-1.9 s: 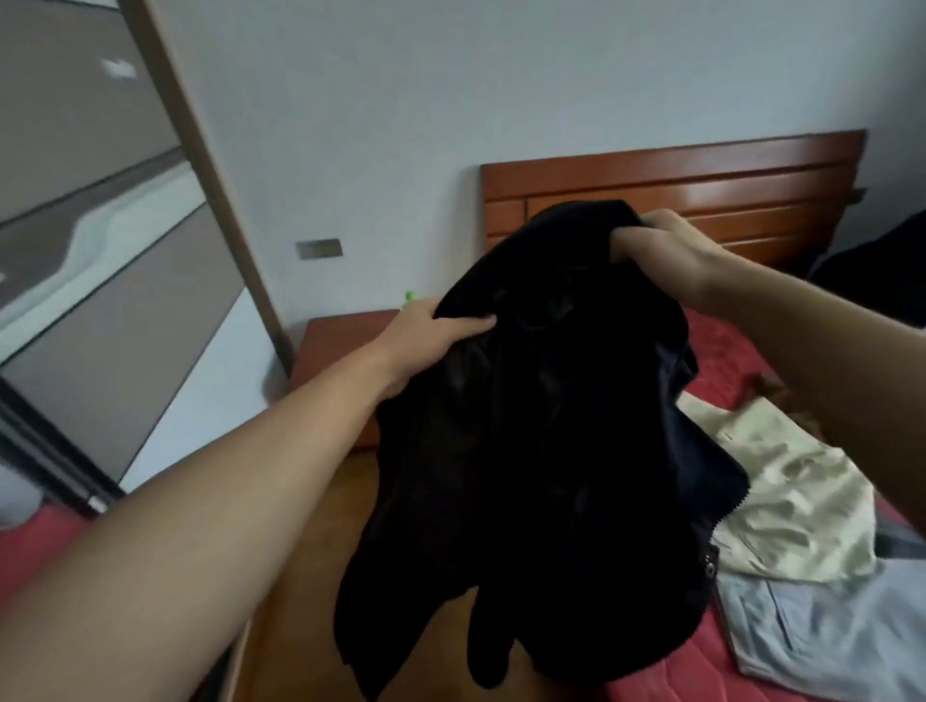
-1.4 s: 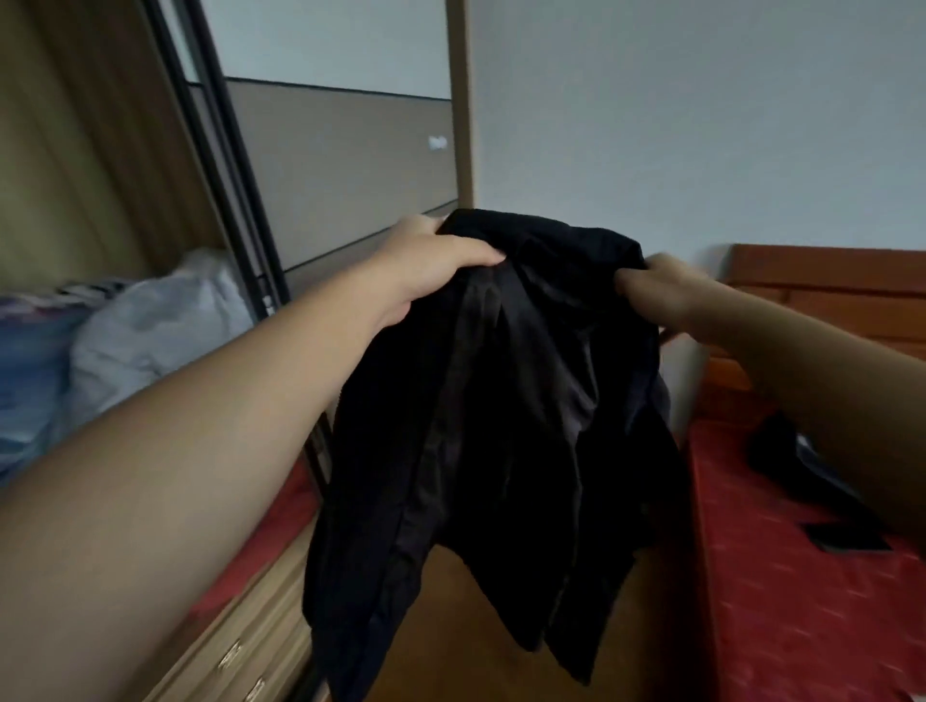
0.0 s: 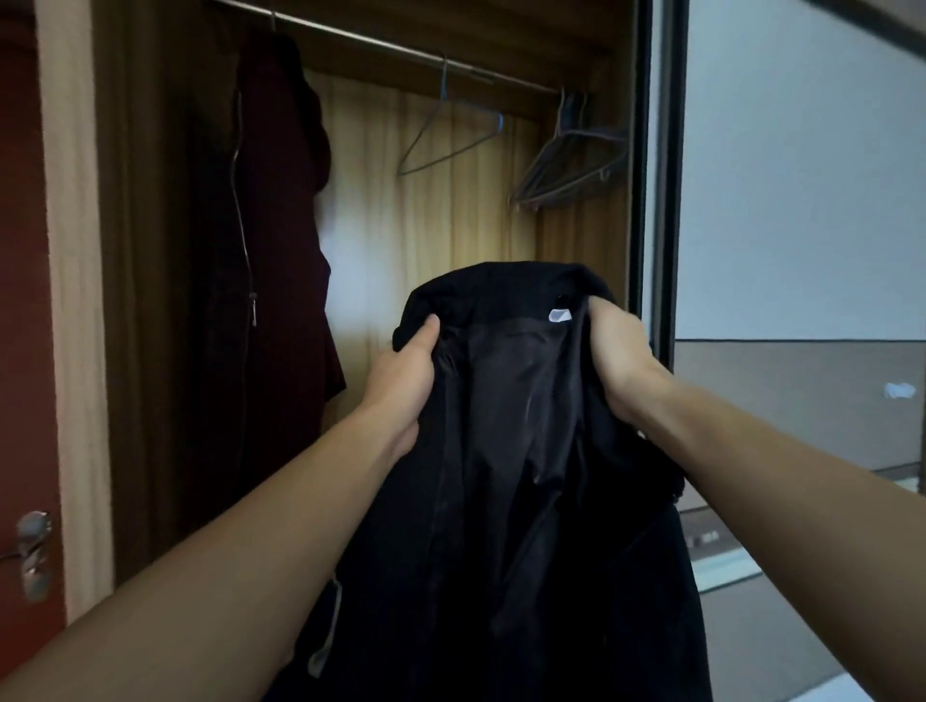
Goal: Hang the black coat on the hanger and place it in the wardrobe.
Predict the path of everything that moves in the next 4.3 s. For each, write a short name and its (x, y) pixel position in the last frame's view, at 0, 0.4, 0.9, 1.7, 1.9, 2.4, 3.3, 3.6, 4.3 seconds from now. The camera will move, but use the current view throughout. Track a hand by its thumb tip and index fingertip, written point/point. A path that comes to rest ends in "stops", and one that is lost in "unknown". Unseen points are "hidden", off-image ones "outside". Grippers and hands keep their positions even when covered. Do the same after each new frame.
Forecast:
black coat: (506, 499) (502, 363) (437, 307) (433, 265) (430, 263) (427, 270) (447, 377) (458, 436) (423, 560)
blue wire hanger: (450, 130) (450, 130) (450, 130) (450, 130) (448, 132) (452, 110) (491, 192) (497, 270) (505, 398)
left hand: (439, 305)/(442, 323) (478, 230)/(467, 251) (426, 189)/(417, 198) (429, 168)/(423, 173) (431, 164)/(425, 170) (429, 163)/(421, 168) (446, 195)/(434, 206) (460, 237)/(459, 238) (477, 344)/(469, 348)
right hand: (557, 314)/(540, 315) (534, 256)/(523, 258) (476, 286)/(467, 284) (475, 135)/(473, 96) (483, 139)/(482, 130) (457, 156)/(479, 138) (479, 298)/(506, 289) (501, 403)/(533, 388) (558, 330)/(533, 369)

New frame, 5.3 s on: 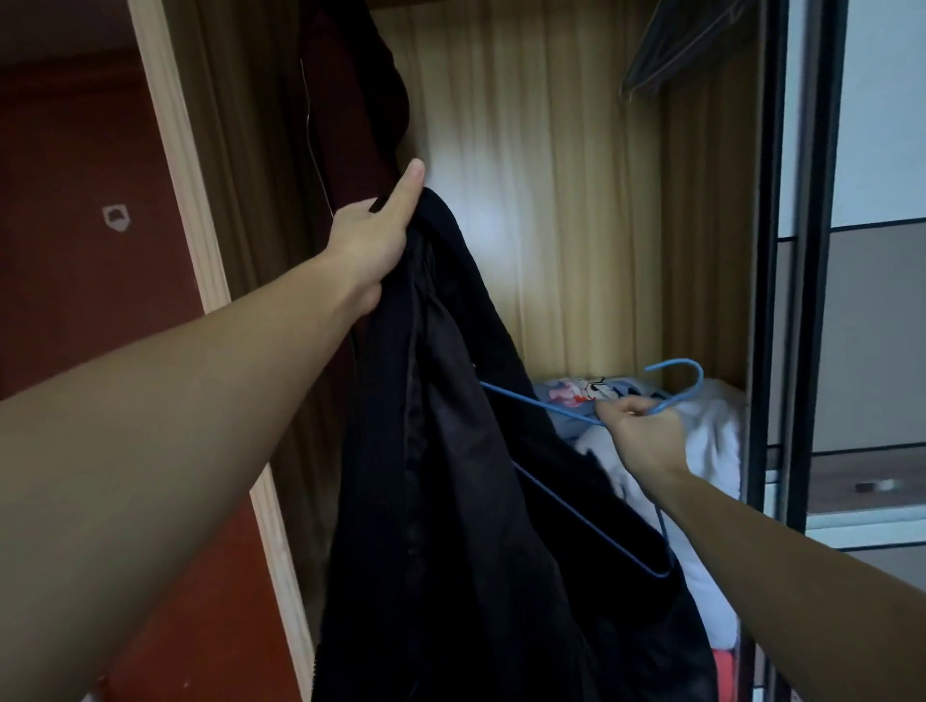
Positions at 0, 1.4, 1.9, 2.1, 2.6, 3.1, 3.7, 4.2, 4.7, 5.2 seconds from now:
black coat: (463, 507) (421, 516) (427, 508) (425, 516) (411, 555) (393, 584) (407, 592) (439, 588) (432, 591) (442, 590)
blue wire hanger: (600, 456) (505, 431) (567, 467) (585, 451) (558, 439) (542, 380) (482, 398) (444, 423) (456, 416) (447, 427)
left hand: (426, 159)/(421, 214) (409, 254)/(399, 255) (442, 233)/(432, 238) (463, 266)/(451, 266) (451, 392)/(455, 347) (442, 374)/(453, 347) (332, 393)/(346, 368) (288, 419)/(303, 398) (338, 439)/(337, 430) (341, 412)/(332, 435)
right hand: (604, 408)/(611, 422) (500, 402)/(516, 413) (581, 439)/(582, 446) (606, 413)/(610, 421) (581, 388)/(576, 402) (501, 555)/(506, 532) (520, 471)/(536, 484) (546, 418)/(538, 421) (560, 426)/(575, 421) (575, 447)/(582, 433)

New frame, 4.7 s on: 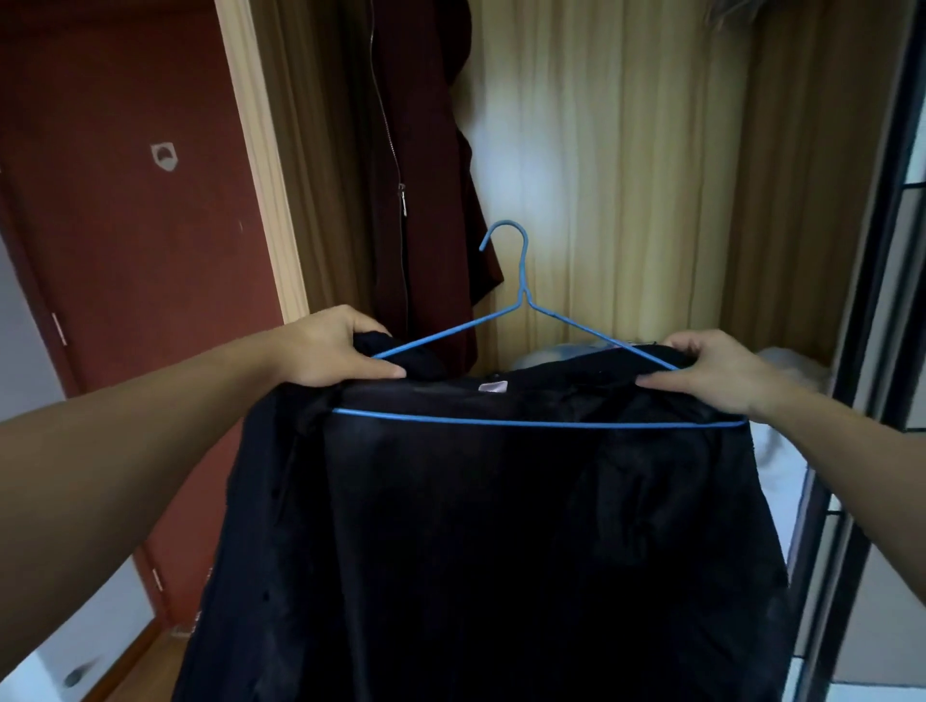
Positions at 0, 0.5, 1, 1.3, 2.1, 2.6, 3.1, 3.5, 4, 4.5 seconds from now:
black coat: (499, 536) (510, 535) (511, 535) (523, 543) (539, 537) (569, 533) (604, 522) (609, 512) (636, 494) (652, 456)
blue wire hanger: (524, 365) (515, 375) (534, 364) (560, 373) (570, 369) (590, 368) (610, 343) (631, 333) (635, 298) (620, 251)
left hand: (409, 378)/(406, 370) (415, 350)/(400, 375) (445, 333)/(425, 332) (506, 351)/(483, 342) (469, 357)/(452, 349) (417, 345)/(402, 346) (562, 365)/(540, 338) (526, 314)/(516, 315) (540, 295)/(551, 288) (525, 260)/(534, 248)
right hand: (634, 381)/(652, 377) (653, 403)/(659, 390) (642, 406)/(691, 398) (595, 372)/(609, 344) (552, 315)/(561, 356) (575, 313)/(617, 354) (591, 299)/(620, 343) (610, 281)/(632, 324) (705, 309)/(683, 295) (795, 283)/(780, 322)

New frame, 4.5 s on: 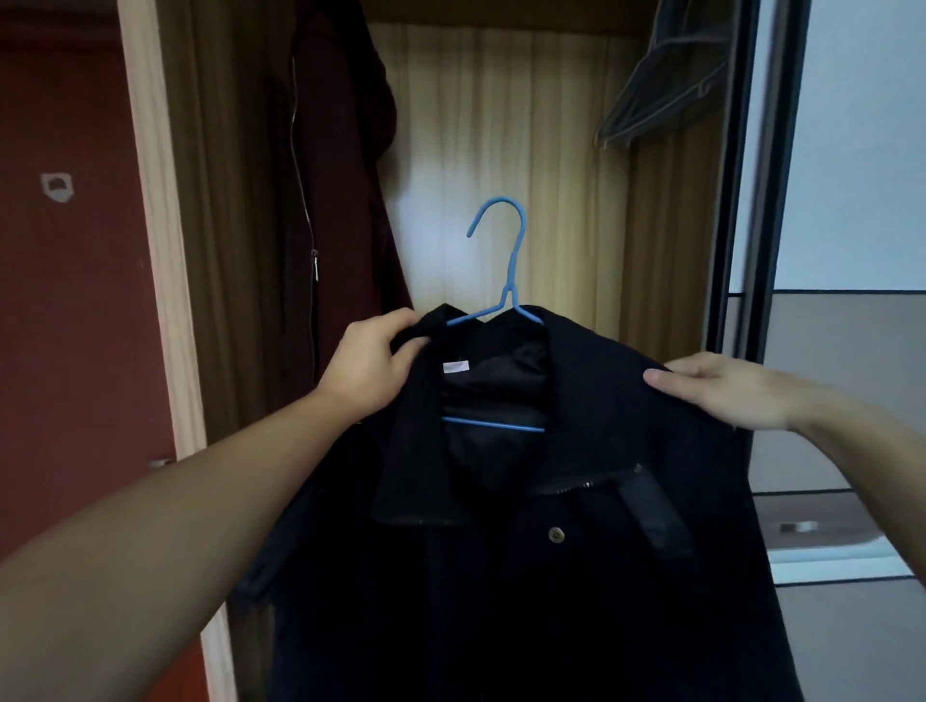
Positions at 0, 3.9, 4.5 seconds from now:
black coat: (528, 528) (492, 177) (509, 207)
blue wire hanger: (503, 336) (493, 43) (513, 51)
left hand: (421, 337)/(431, 326) (505, 214)/(505, 184) (523, 214)/(499, 188)
right hand: (638, 374)/(630, 406) (506, 59)/(505, 70) (522, 129)/(531, 130)

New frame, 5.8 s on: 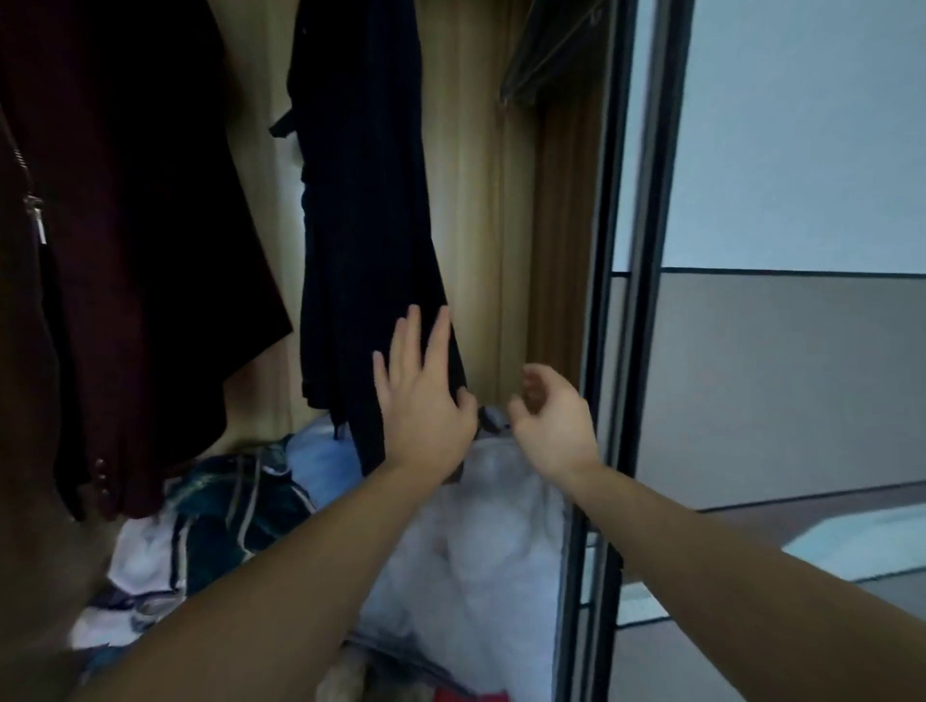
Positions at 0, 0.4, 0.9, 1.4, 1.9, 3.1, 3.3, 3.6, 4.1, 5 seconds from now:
sliding wardrobe door with white latch: (789, 347) (789, 347) (826, 386) (772, 381) (648, 371) (339, 366) (312, 370) (274, 376) (245, 382) (326, 393)
left hand: (460, 387)/(436, 303) (611, 410)/(602, 380) (627, 406)/(610, 387) (568, 418)/(561, 393) (436, 446)/(423, 412) (206, 591)/(147, 462) (133, 581)/(74, 472) (56, 591)/outside (27, 602)/outside (187, 508)/(210, 418)
right hand: (513, 397)/(524, 366) (642, 426)/(652, 380) (635, 431)/(641, 391) (571, 437)/(566, 397) (448, 460)/(437, 400) (286, 580)/(250, 457) (243, 583)/(204, 458) (184, 579)/(136, 461) (147, 571)/(90, 464) (254, 530)/(278, 423)

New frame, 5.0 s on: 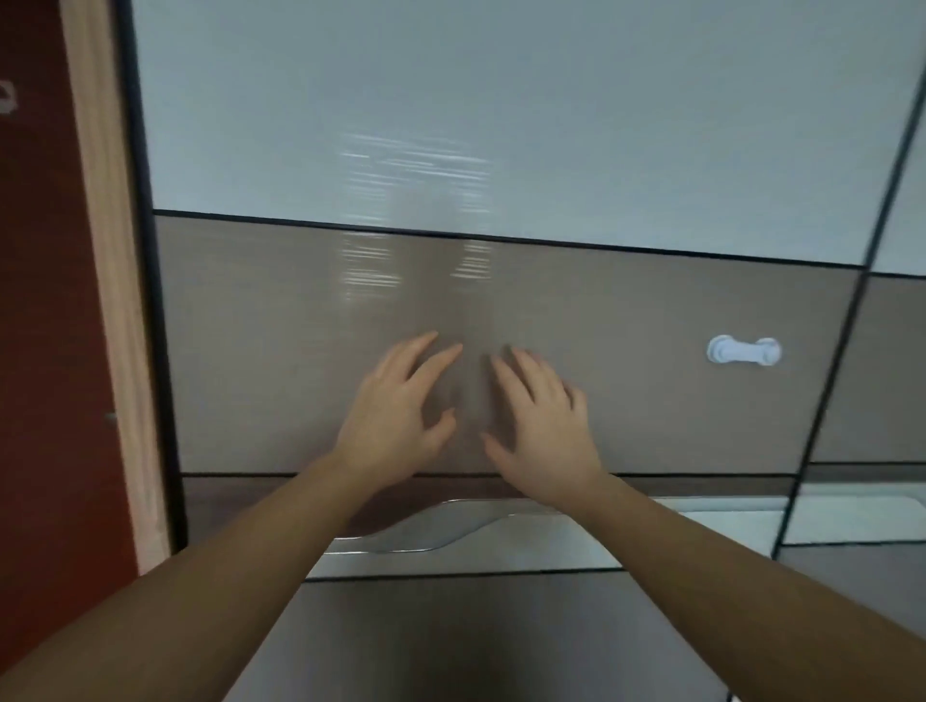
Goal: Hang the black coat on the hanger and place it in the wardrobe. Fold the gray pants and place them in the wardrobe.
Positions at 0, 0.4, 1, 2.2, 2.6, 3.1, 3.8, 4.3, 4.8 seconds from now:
left hand: (451, 408)/(452, 350) (736, 517)/(733, 427) outside unknown
right hand: (482, 433)/(495, 359) (850, 525)/(906, 444) outside unknown

